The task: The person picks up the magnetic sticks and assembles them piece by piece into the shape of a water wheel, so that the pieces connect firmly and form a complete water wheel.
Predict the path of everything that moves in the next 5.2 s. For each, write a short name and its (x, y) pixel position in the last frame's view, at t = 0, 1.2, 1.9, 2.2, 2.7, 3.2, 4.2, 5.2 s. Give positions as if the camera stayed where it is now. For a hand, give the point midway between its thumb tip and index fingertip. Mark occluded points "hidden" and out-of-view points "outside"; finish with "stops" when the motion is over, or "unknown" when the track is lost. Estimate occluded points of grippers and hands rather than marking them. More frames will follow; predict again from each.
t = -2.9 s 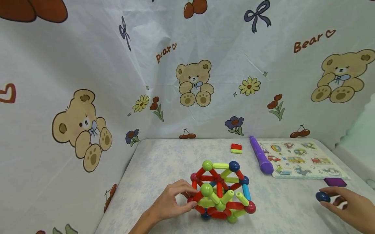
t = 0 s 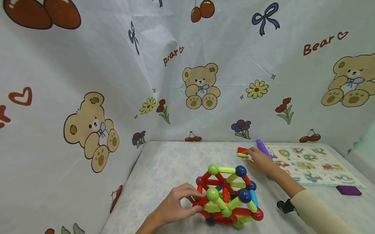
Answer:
light green magnetic stick: (243, 155) (249, 150) (245, 180) (243, 181) stops
red magnetic stick: (242, 151) (242, 151) (242, 151) (242, 151) (242, 151) (242, 151) (243, 153) (223, 154)
right hand: (247, 159) (251, 155) (250, 183) (248, 183) (246, 186) (252, 157) (247, 157) (226, 156)

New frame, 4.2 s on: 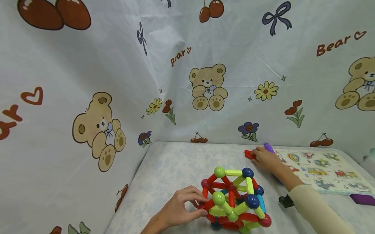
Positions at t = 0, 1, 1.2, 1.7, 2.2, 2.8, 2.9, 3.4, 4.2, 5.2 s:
red magnetic stick: (250, 156) (230, 157) (223, 177) (218, 182) (219, 186) (218, 185) stops
right hand: (254, 160) (233, 159) (226, 176) (222, 184) (222, 188) (223, 186) (223, 183) (233, 167) (256, 153) (254, 150)

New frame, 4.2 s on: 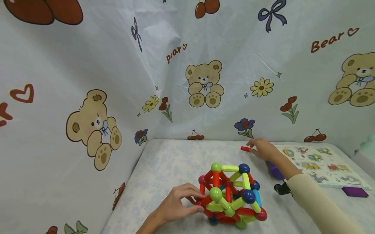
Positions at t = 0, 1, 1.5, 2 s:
red magnetic stick: (246, 149) (246, 143) (232, 164) hidden
right hand: (252, 149) (250, 146) (237, 167) unknown

